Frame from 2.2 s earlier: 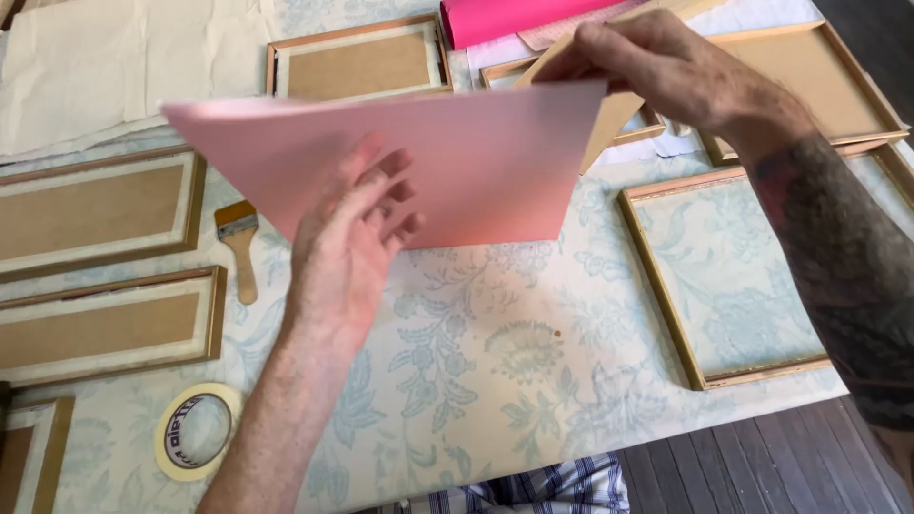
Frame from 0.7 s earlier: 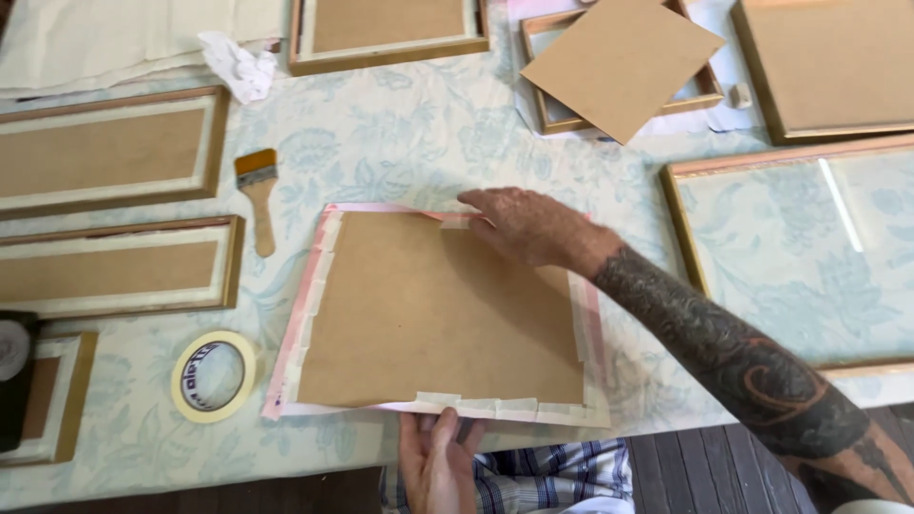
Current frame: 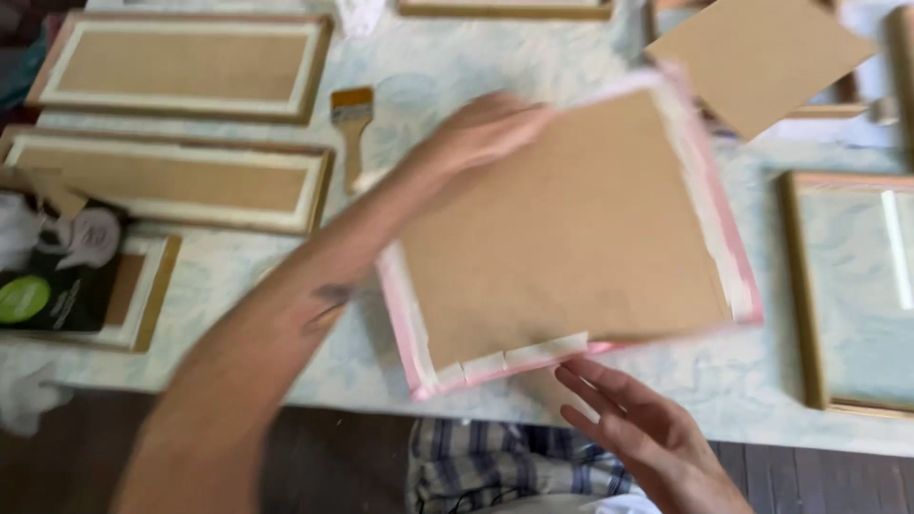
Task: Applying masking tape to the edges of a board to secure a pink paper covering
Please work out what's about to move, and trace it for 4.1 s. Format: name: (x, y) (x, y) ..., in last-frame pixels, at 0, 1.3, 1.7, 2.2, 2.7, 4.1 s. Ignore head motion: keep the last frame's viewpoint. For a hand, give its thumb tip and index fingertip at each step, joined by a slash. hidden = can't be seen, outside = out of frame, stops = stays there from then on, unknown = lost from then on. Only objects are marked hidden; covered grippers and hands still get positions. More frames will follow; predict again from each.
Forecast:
board covered in pink paper: (560, 236) (581, 255) stops
roll of masking tape: hidden (283, 301) (353, 315) (387, 301) (384, 324) (316, 305)
strip of masking tape: hidden hidden hidden (461, 289) (442, 300) (457, 360)
left hand: (552, 109)/(517, 141) (332, 333)/(325, 287) (390, 349)/(398, 297) (438, 309)/(441, 304) (413, 309)/(418, 315) (425, 352)/(417, 354)
right hand: (604, 421)/(573, 367) (340, 305)/(337, 276) (421, 312)/(412, 294) (449, 314)/(458, 272) (418, 312)/(422, 303) (470, 372)/(462, 357)

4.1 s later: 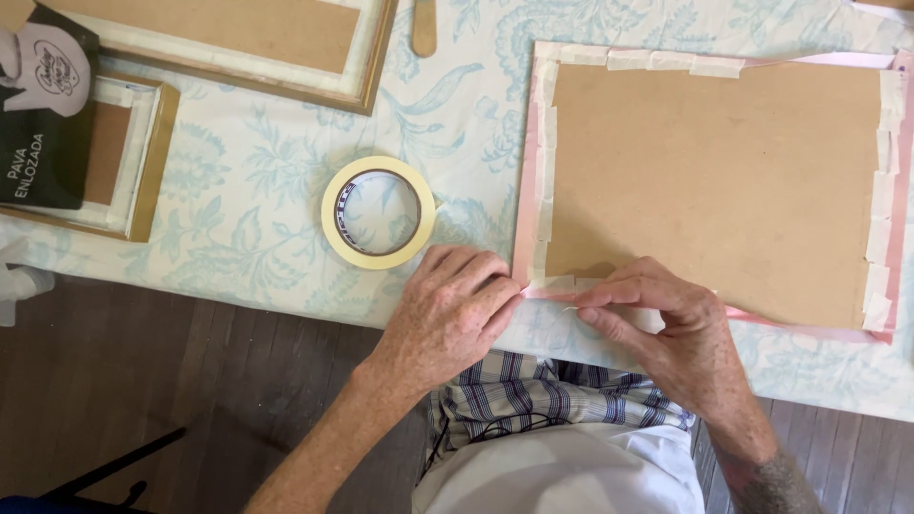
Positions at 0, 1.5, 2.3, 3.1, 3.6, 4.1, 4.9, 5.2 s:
strip of masking tape: (568, 304) (514, 300) (516, 297) (522, 288) (525, 289) (516, 289) hidden hidden
left hand: (520, 288)/(512, 289) (496, 315)/(522, 274) (501, 297)/(527, 269) (500, 292)/(530, 254) (499, 294)/(529, 262) (504, 296)/(512, 276) (507, 282)/(522, 270) (500, 287)/(526, 259)
right hand: (583, 321)/(577, 302) (523, 308)/(540, 312) (523, 303)/(548, 312) (534, 300)/(541, 286) (533, 299)/(545, 292) (525, 296)/(520, 280) (522, 294)/(527, 279) (522, 288)/(541, 285)

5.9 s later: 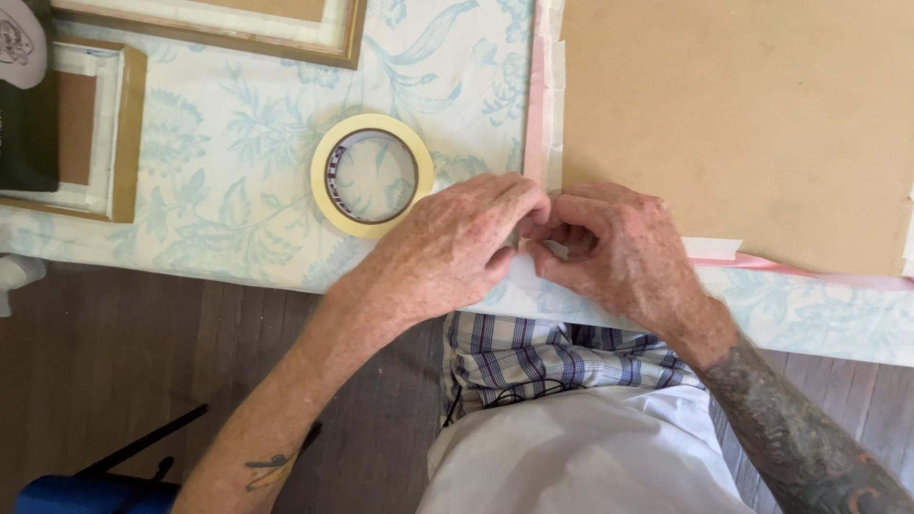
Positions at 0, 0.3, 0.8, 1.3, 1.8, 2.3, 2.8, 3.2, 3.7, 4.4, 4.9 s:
board covered in pink paper: (734, 114) (734, 114) (734, 114) (734, 114) (734, 114) (734, 114) (734, 114) (734, 114) (734, 114) (753, 118) (757, 126)
strip of masking tape: (523, 247) (522, 244) hidden hidden hidden hidden (558, 242) stops
left hand: (506, 252)/(535, 223) (493, 229)/(517, 222) (506, 236)/(532, 216) (511, 230)/(535, 213) (527, 231)/(535, 219) (538, 251)/(535, 249) (555, 270)/(551, 243) (563, 293)/(555, 245) (590, 338)/(574, 242) (592, 321)/(571, 235) (597, 345)/(578, 245)
right hand: (543, 247)/(545, 240) (547, 246)/(543, 245) (544, 254)/(558, 250) (546, 248)/(566, 243) (535, 241)/(553, 236) (540, 240)/(562, 241) (579, 224)/(590, 217) (592, 279)/(573, 233) (620, 268)/(607, 229) (860, 296)/(904, 238) outside

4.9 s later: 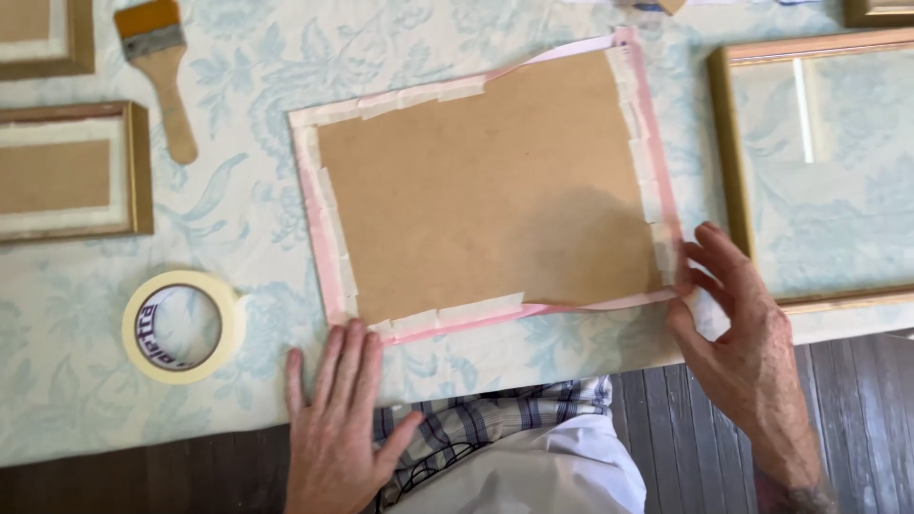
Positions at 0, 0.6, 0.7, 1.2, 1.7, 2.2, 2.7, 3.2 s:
left hand: (423, 417)/(372, 335) (414, 408)/(310, 335) (415, 411)/(328, 337) (385, 388)/(312, 330) (408, 397)/(360, 333) (429, 387)/(388, 329) (420, 381)/(361, 313) (370, 336)/(329, 293)
right hand: (680, 310)/(699, 228) (671, 295)/(700, 226) (676, 295)/(702, 220) (520, 332)/(504, 316) (417, 322)/(427, 325) (456, 312)/(454, 312) (580, 296)/(568, 285) (660, 278)/(660, 222)

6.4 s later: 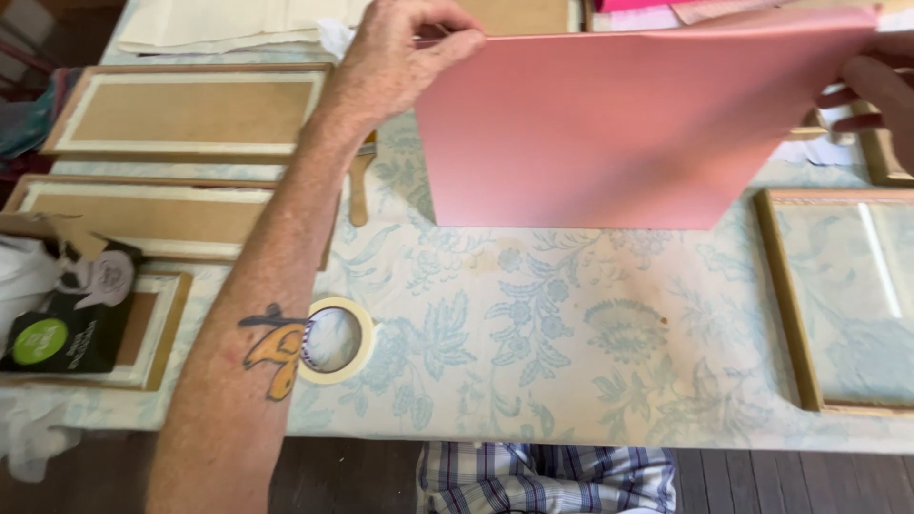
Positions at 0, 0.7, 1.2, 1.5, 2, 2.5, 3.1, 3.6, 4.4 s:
board covered in pink paper: (607, 126) (596, 129) (589, 119) (591, 126) (608, 137) (598, 239) (567, 305) (563, 292) (563, 292)
roll of masking tape: (334, 340) (334, 340) (334, 340) (334, 340) (334, 340) (334, 340) (334, 340) (334, 340) (362, 366)
left hand: (480, 42)/(481, 41) (432, 69)/(421, 46) (430, 102)/(428, 64) (424, 103)/(434, 71) (415, 116)/(424, 101) (362, 226)/(423, 230) (435, 360)/(418, 333) (374, 367)/(347, 329) (385, 371)/(389, 338)
right hand: (852, 63)/(834, 53) (841, 49)/(830, 60) (789, 137)/(753, 111) (793, 141)/(770, 108) (817, 153)/(792, 134) (832, 263)/(802, 235) (740, 339)/(726, 316) (519, 370)/(509, 325) (415, 348)/(428, 338)

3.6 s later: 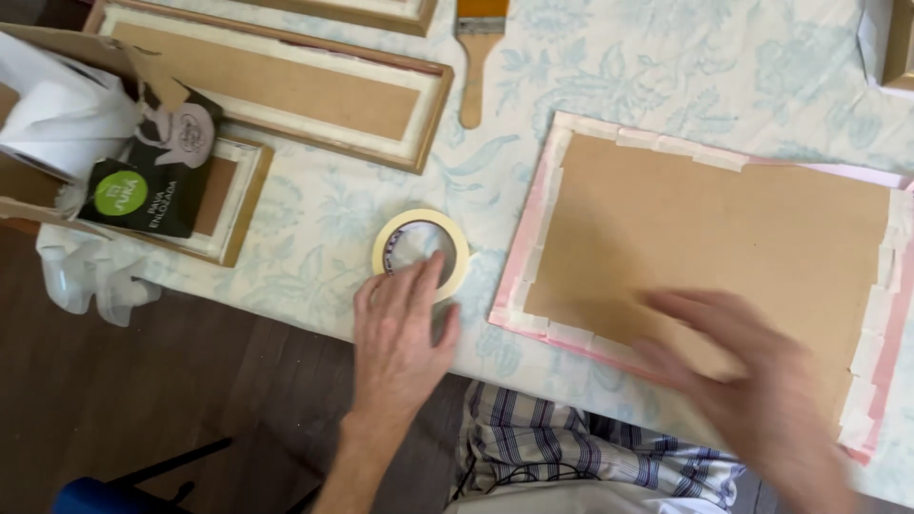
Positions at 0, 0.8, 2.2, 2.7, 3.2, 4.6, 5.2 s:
roll of masking tape: (420, 254) (447, 304) (460, 277) (470, 217) (481, 209) stops
strip of masking tape: hidden (503, 300) hidden (808, 300) (800, 295) (793, 139) (785, 147)
left hand: (457, 302)/(435, 255) (483, 320)/(492, 281) (473, 267)/(486, 264) (517, 235)/(503, 195) (783, 300)/(788, 292) (778, 136)/(791, 130) (765, 145)/(787, 137)
right hand: (644, 357)/(642, 299) (524, 302)/(542, 295) (544, 351)/(547, 325) (820, 311)/(843, 294) (810, 296)/(795, 280) (820, 138)/(807, 133) (819, 148)/(806, 141)

